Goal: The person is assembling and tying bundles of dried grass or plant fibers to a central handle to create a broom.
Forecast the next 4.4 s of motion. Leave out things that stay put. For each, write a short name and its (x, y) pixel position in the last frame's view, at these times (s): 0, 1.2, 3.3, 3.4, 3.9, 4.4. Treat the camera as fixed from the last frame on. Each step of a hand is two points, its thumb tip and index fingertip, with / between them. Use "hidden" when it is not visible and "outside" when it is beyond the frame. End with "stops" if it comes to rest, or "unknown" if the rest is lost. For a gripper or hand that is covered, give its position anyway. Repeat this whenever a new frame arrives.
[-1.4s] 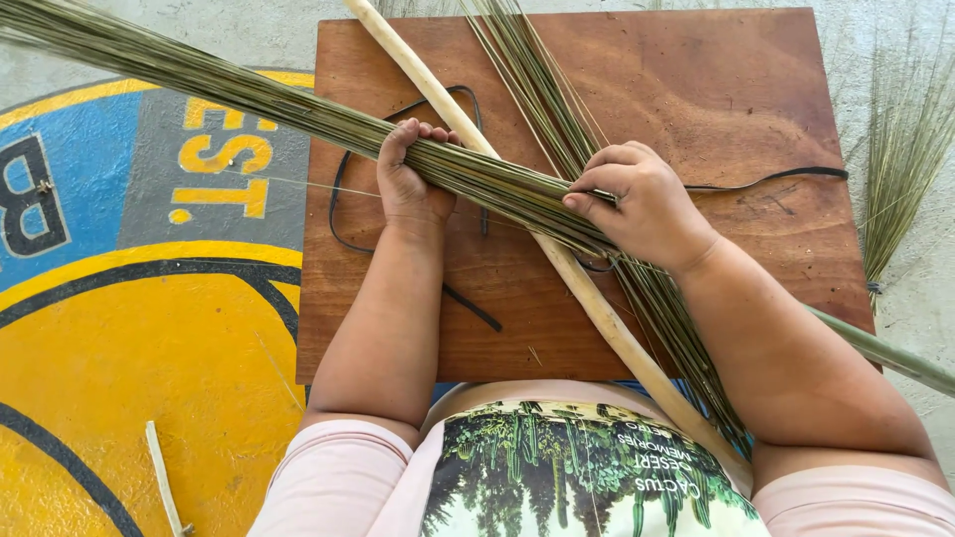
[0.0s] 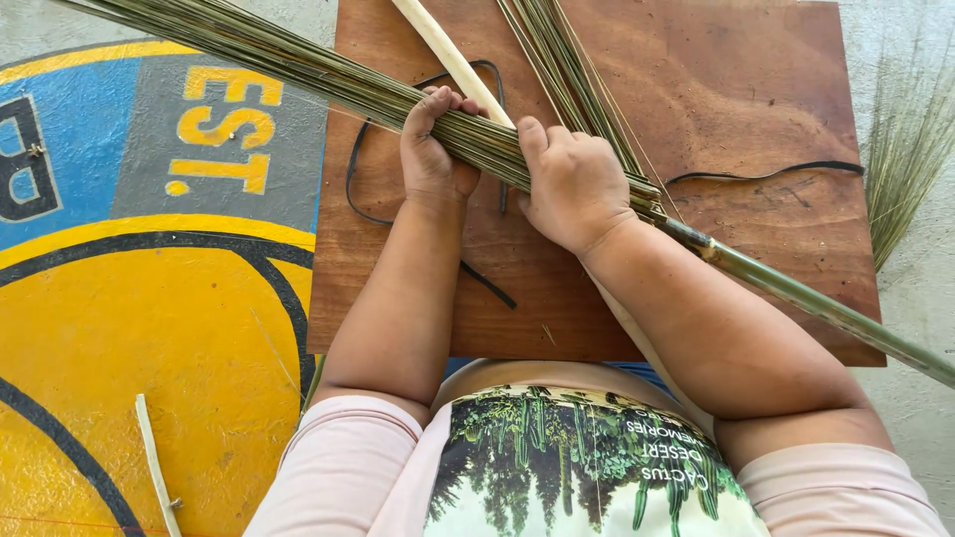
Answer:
grass broom bundle with green bamboo handle: (492, 149) (493, 170) (490, 163) (490, 163) (490, 169) (478, 165)
single thin grass stalk: hidden (610, 126) (751, 75) (737, 76) (573, 71) (362, 65)
left hand: (443, 90)/(436, 94) (420, 114)/(419, 98) (427, 101)/(421, 96) (426, 103)/(419, 98) stops
right hand: (523, 192)/(526, 122) (623, 151)/(650, 146) outside outside (595, 58)/(577, 32) (490, 142)/(464, 109)

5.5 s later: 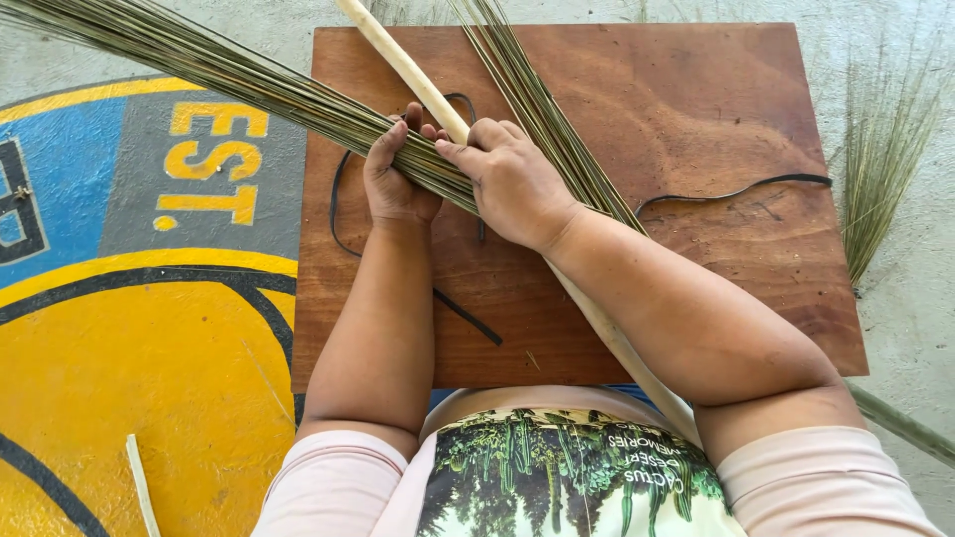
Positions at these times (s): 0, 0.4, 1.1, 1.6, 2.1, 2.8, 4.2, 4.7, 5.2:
grass broom bundle with green bamboo handle: (457, 178) (457, 180) (472, 190) (475, 187) (468, 184) (472, 189) stops
right hand: (473, 168)/(435, 144) (479, 194)/(449, 155) (581, 286)/(538, 202) (588, 245)/(545, 176) (533, 279)/(515, 197) (557, 205)/(554, 196) (561, 202)/(552, 192) (585, 212)/(577, 203) (615, 162)/(576, 148)

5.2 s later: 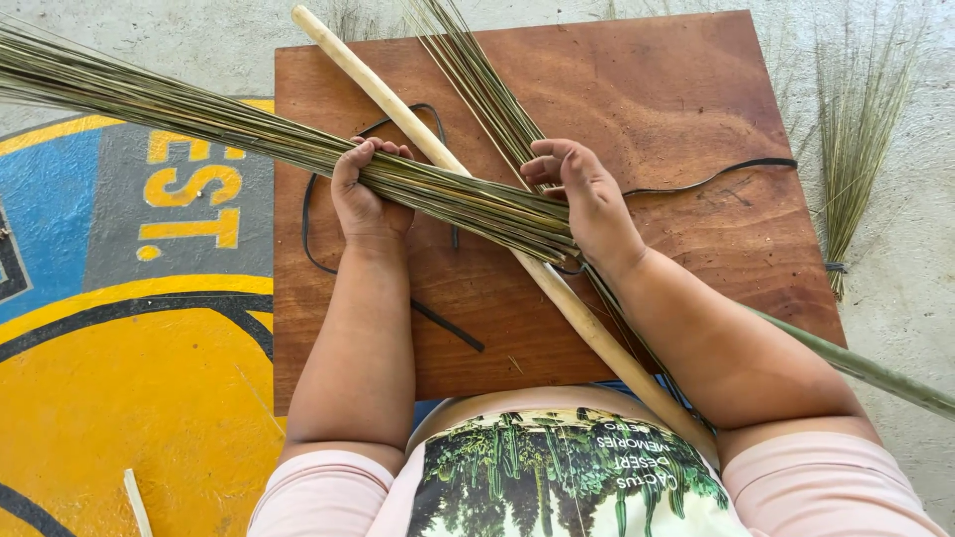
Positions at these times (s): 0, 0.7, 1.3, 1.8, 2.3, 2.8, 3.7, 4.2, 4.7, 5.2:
long black rubber strip: (307, 255) (307, 255) (307, 255) (307, 260) (311, 257) (311, 252) (503, 289) (784, 180) (708, 159) (583, 293)
left hand: (369, 144)/(359, 140) (368, 140)/(361, 140) (369, 143)/(366, 144) (369, 144)/(366, 143) (373, 152)/(365, 149) (377, 156)/(374, 156) (382, 163)/(374, 159) (381, 153)/(370, 151) (373, 155)/(367, 156) (374, 159)/(367, 152)
right hand: (569, 160)/(534, 148) (620, 119)/(549, 125) (608, 156)/(583, 114) (481, 367)/(468, 353) (489, 342)/(478, 333) (495, 337)/(479, 334) (644, 271)/(635, 274) outside (943, 107)/(943, 89) (678, 127)/(676, 110)

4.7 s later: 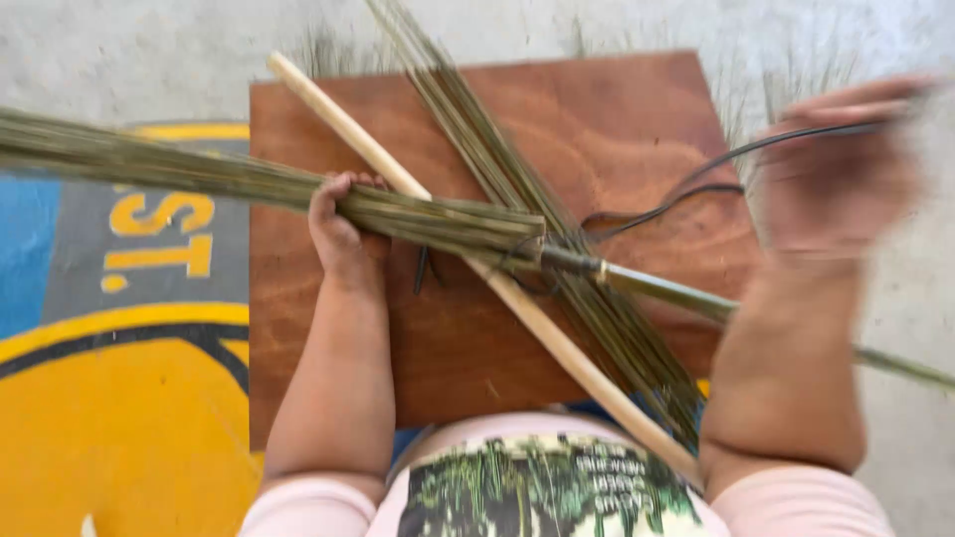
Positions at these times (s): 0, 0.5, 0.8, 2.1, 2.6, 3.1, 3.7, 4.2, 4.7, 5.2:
grass broom bundle with green bamboo handle: (421, 222) (423, 224) (423, 228) (417, 203) (418, 207) (417, 204) (414, 212) (423, 211) stops
long black rubber strip: (671, 194) (557, 318) (558, 325) (659, 158) hidden hidden (578, 311) (565, 325) (556, 310) (563, 325)
left hand: (344, 181)/(337, 182) (344, 185)/(338, 178) (346, 178)/(339, 175) (337, 174)/(338, 173) (340, 179)/(346, 176) (336, 175)/(342, 173) (339, 181)/(352, 180) (356, 181)/(356, 181) (355, 181)/(365, 169) (360, 182)/(361, 175)
right hand: (884, 150)/(884, 133) (645, 158)/(643, 142) (629, 162)/(632, 155) (768, 263)/(763, 242) (808, 249)/(803, 226) (788, 149)/(777, 75) (385, 208)/(370, 160) (383, 199)/(370, 177) (376, 198)/(374, 193) (384, 210)/(376, 190)

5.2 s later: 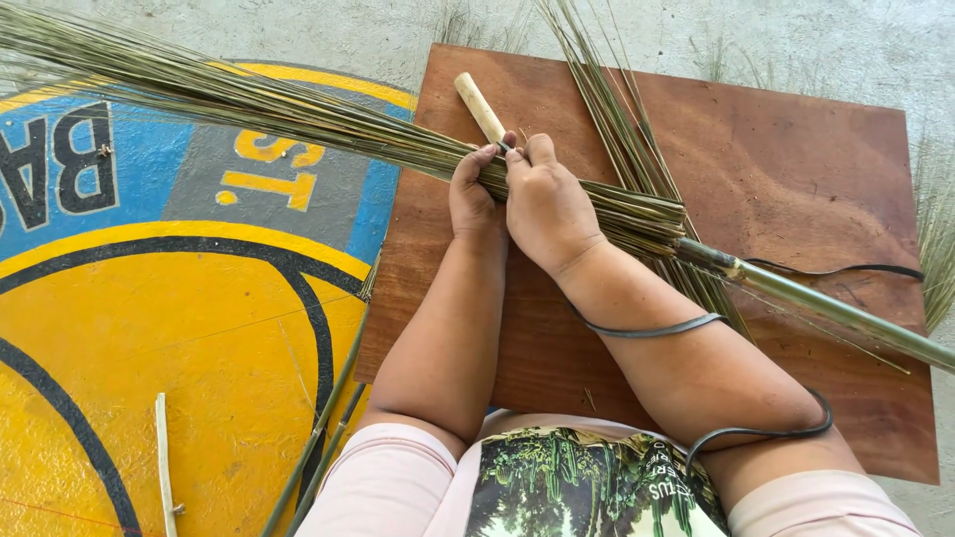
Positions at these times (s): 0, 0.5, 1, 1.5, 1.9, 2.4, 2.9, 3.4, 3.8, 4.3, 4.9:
grass broom bundle with green bamboo handle: (540, 189) (539, 189) (539, 189) (546, 192) (548, 185) (555, 184) (549, 192) (523, 170) (519, 167) (524, 169) (539, 176)
long black rubber strip: (654, 333) (643, 321) (661, 342) (751, 412) (809, 414) (700, 431) (657, 392) (755, 165) (461, 375) (465, 370) (518, 327)
left hand: (489, 149)/(490, 143) (489, 150)/(482, 146) (487, 151)/(492, 147) (484, 145)/(483, 148) (494, 140)/(496, 143) (496, 131)/(502, 133) (485, 134)/(476, 127) (448, 128)/(449, 128) (449, 124)/(449, 126) (456, 127)/(450, 125) (470, 132)/(464, 136)
right hand: (516, 179)/(512, 158) (511, 174)/(515, 168) (504, 190)/(502, 134) (603, 229)/(584, 253) (594, 141)/(576, 169) (548, 383)/(557, 376) (546, 308)/(548, 295) (863, 349)/(837, 312) (569, 421)/(539, 383) (497, 224)/(504, 219) (538, 212)/(532, 218)

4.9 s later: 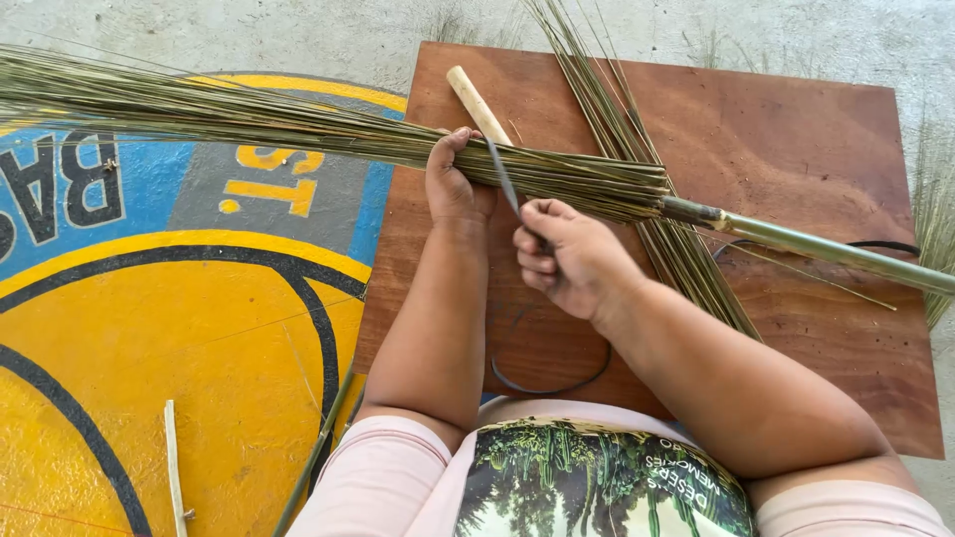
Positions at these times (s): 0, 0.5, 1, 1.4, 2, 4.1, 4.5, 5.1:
grass broom bundle with green bamboo handle: (531, 172) (535, 170) (556, 194) (567, 190) (563, 187) (571, 208) (563, 204) (555, 203)
long black rubber strip: (515, 321) (490, 277) (525, 298) (566, 291) (556, 271) hidden (552, 134) (535, 154)
left hand: (461, 132)/(456, 136) (466, 129)/(462, 126) (486, 146)/(466, 130) (491, 153)/(469, 139) (482, 146)/(469, 137) (519, 168)/(502, 151) (513, 162)/(499, 152) (502, 157)/(507, 156)
right hand: (529, 206)/(523, 212) (516, 285)/(514, 277) (523, 190)/(533, 170) (546, 169)/(552, 150) (557, 138)/(558, 131) unknown

